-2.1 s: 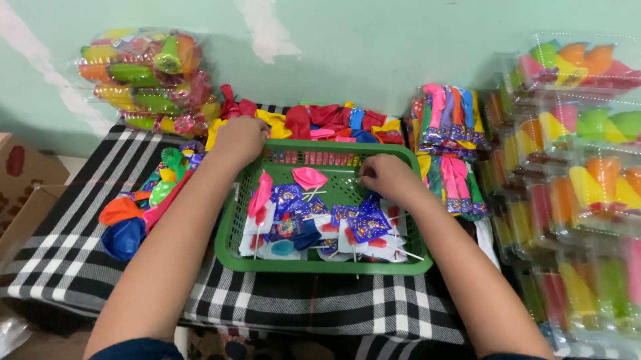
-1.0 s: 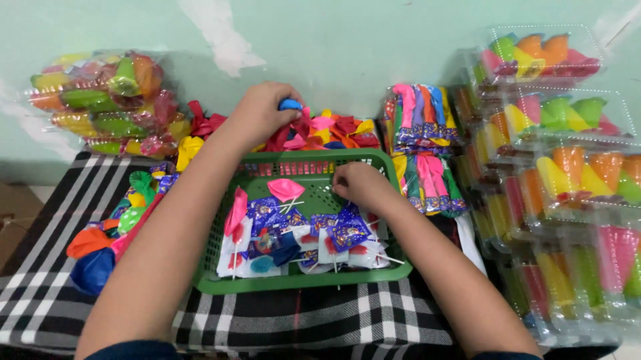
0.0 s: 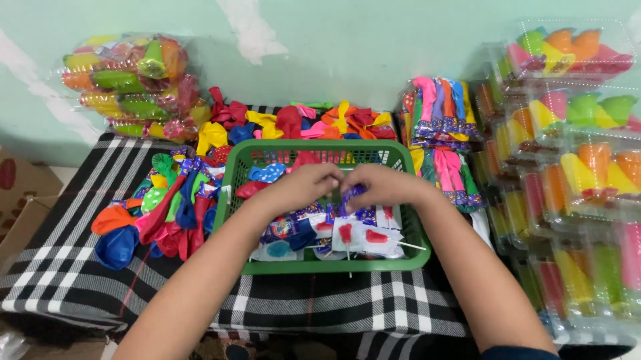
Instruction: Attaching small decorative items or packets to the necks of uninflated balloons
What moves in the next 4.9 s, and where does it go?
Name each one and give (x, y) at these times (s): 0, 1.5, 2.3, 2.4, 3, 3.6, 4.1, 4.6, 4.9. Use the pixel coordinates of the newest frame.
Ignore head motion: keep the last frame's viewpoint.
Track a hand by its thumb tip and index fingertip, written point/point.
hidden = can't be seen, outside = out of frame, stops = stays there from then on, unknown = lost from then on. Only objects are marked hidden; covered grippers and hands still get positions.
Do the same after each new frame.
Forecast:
red balloon: (306, 160) (306, 160) (306, 160) (306, 160) (306, 160) (306, 160) (308, 185) (314, 170) (325, 172)
purple-wrapped lollipop: (353, 197) (342, 169) (344, 162) (335, 157) (338, 164) (345, 163) (376, 130) (391, 121) (389, 123)
left hand: (335, 185)/(343, 182) (327, 170)/(331, 159) (325, 153)/(330, 147) (323, 152)/(330, 148) (333, 162)/(332, 144) (324, 157)/(322, 133) (301, 170)/(303, 169) (318, 163)/(316, 159) (330, 165)/(330, 158)
right hand: (345, 215)/(348, 203) (358, 174)/(360, 171) (338, 177)/(336, 157) (344, 165)/(339, 158) (344, 164)/(344, 161) (340, 182)/(330, 159) (364, 140)/(367, 139) (379, 133)/(384, 134) (376, 134)/(380, 134)

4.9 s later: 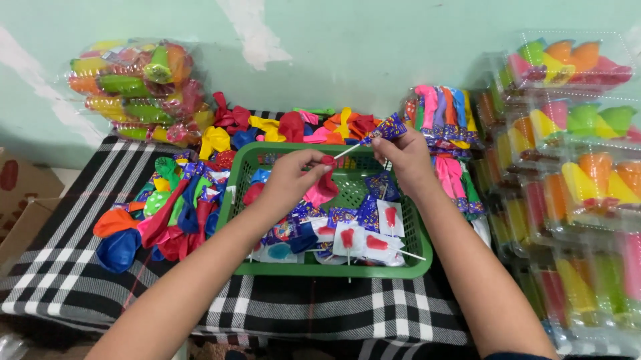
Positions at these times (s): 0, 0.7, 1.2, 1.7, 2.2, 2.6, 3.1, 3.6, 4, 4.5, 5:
red balloon: (324, 178) (325, 190) (329, 188) (335, 190) (334, 195) (341, 195) (339, 206) (340, 197) (321, 166) (261, 178) (192, 192)
purple-wrapped lollipop: (387, 130) (358, 156) (349, 139) (348, 137) (352, 139) (350, 143) (345, 151) (342, 151) (343, 157) hidden hidden
purple-wrapped lollipop: hidden hidden hidden hidden hidden (388, 216) (388, 216) (388, 216) (388, 216) (388, 217) (343, 164)
left hand: (329, 171)/(330, 164) (341, 167)/(341, 160) (336, 160)/(341, 160) (340, 158)/(345, 161) (340, 162)/(345, 168) (332, 160)/(341, 153) (336, 167)/(336, 162) (340, 168)/(338, 159) (325, 171)/(333, 153) (200, 164)/(194, 154) (330, 173)/(332, 170)
right hand: (375, 141)/(379, 141) (349, 170)/(360, 171) (355, 153)/(365, 140) (346, 160)/(346, 156) (353, 151)/(358, 151) (353, 156)/(357, 154) (349, 163)/(354, 162) (350, 161)/(353, 153) (362, 165)/(357, 158) (384, 206)/(379, 203) (358, 159)/(355, 149)

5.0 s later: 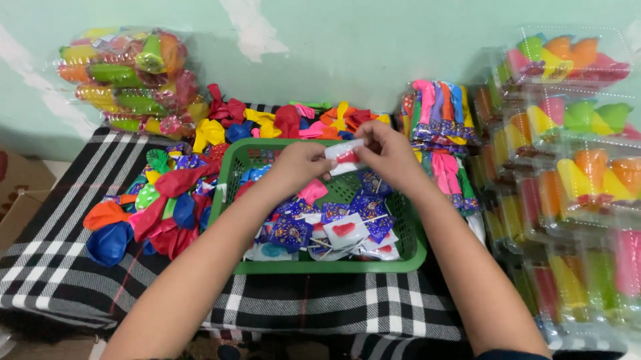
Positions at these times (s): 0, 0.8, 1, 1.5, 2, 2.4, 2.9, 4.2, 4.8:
blue polka-dot balloon: (256, 173) (256, 173) (256, 173) (256, 173) (256, 173) (256, 173) (282, 172) (349, 141) (338, 164)
purple-wrapped lollipop: (345, 156) (344, 148) (346, 149) (343, 150) (354, 151) (363, 130) (386, 118) (374, 131) (396, 115)
left hand: (330, 165)/(332, 163) (337, 154)/(339, 168) (338, 159)/(337, 172) (328, 157)/(328, 169) (337, 157)/(339, 156) (341, 145)/(345, 140) (276, 157)/(279, 155) (319, 153)/(334, 134) (329, 157)/(330, 150)
right hand: (359, 152)/(356, 142) (343, 160)/(348, 151) (346, 159)/(348, 150) (345, 161)/(341, 151) (346, 157)/(347, 151) (355, 144)/(357, 140) (372, 125)/(376, 132) (365, 139)/(364, 145) (376, 123)/(378, 121)

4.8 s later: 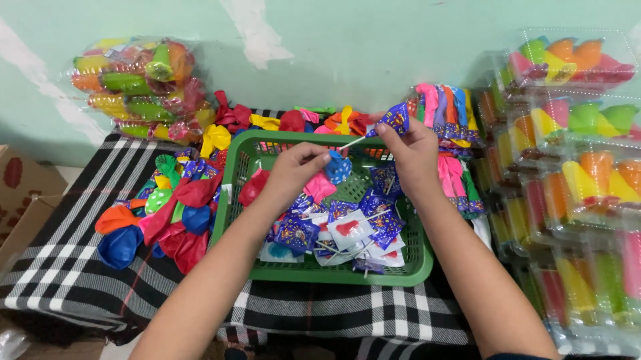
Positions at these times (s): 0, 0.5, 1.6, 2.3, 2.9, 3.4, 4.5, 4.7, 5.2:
blue polka-dot balloon: (338, 168) (333, 177) (325, 173) (339, 188) (340, 195) (344, 198) (239, 131) (200, 140) (201, 174)
purple-wrapped lollipop: (394, 120) (368, 135) (346, 123) (360, 129) (352, 136) (351, 141) (249, 114) (204, 131) hidden
purple-wrapped lollipop: (350, 229) (350, 229) (350, 229) (350, 229) (350, 229) (350, 229) (350, 229) (350, 229) (338, 204)
left hand: (330, 161)/(332, 155) (340, 160)/(342, 152) (332, 146)/(330, 136) (346, 155)/(345, 141) (343, 157)/(344, 149) (343, 156)/(343, 154) (245, 137)/(239, 100) (205, 145)/(194, 116) (330, 184)/(331, 174)
right hand: (376, 127)/(378, 125) (352, 148)/(359, 142) (364, 137)/(367, 131) (361, 144)/(365, 146) (360, 146)/(361, 147) (358, 150)/(360, 152) (358, 168)/(354, 161) (354, 198)/(351, 195) (352, 203)/(355, 201)

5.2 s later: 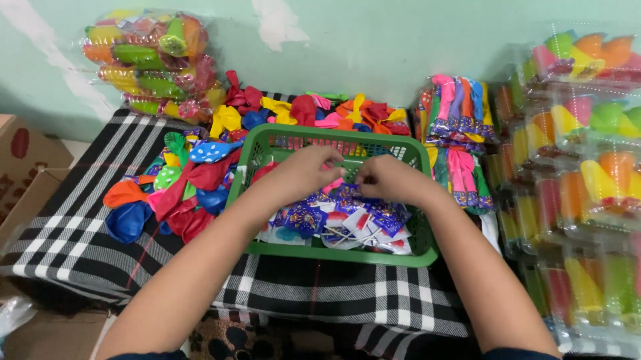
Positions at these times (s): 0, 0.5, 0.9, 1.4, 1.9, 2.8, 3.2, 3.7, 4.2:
large red balloon: (277, 174) (277, 174) (277, 174) (277, 174) (277, 174) (308, 165) (324, 169) (340, 171) (342, 167)
purple-wrapped lollipop: (348, 191) (347, 158) (348, 144) (348, 145) (340, 145) (368, 119) (395, 100) (412, 102) (371, 125)
left hand: (341, 170)/(342, 161) (340, 137)/(339, 133) (337, 148)/(330, 121) (354, 160)/(347, 131) (346, 145)/(345, 147) (305, 181)/(303, 172) (326, 142)/(327, 153) (344, 157)/(344, 148) (349, 153)/(352, 143)
right hand: (361, 191)/(363, 190) (357, 163)/(354, 156) (359, 156)/(360, 150) (362, 155)/(364, 141) (354, 146)/(352, 145) (373, 133)/(377, 127) (393, 117)/(391, 117) (399, 118)/(403, 124) (368, 142)/(377, 145)

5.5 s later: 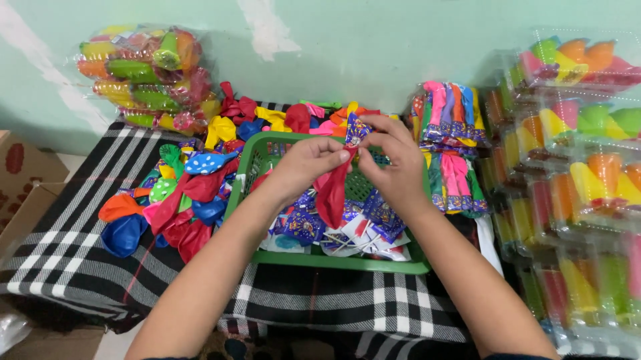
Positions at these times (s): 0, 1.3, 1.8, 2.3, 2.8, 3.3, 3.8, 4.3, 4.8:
large red balloon: (332, 193) (324, 198) (327, 195) (245, 185) (172, 177) stops
purple-wrapped lollipop: (357, 130) (345, 140) (336, 134) (216, 141) hidden hidden hidden hidden hidden
purple-wrapped lollipop: hidden hidden hidden hidden (323, 218) (349, 146) (347, 155) (348, 153) (357, 150)
left hand: (346, 155)/(348, 152) (337, 149)/(337, 144) (335, 154)/(327, 167) (203, 151)/(196, 138) (302, 231)/(309, 218) (358, 138)/(355, 130) (343, 137)/(350, 131) (317, 114)/(340, 121) (327, 146)/(338, 158)
right hand: (359, 145)/(362, 146) (353, 158)/(355, 159) (356, 147)/(357, 144) (358, 213)/(352, 206) (343, 227)/(343, 217) (356, 145)/(362, 129) (359, 151)/(352, 147) (343, 162)/(351, 145) (358, 150)/(348, 151)

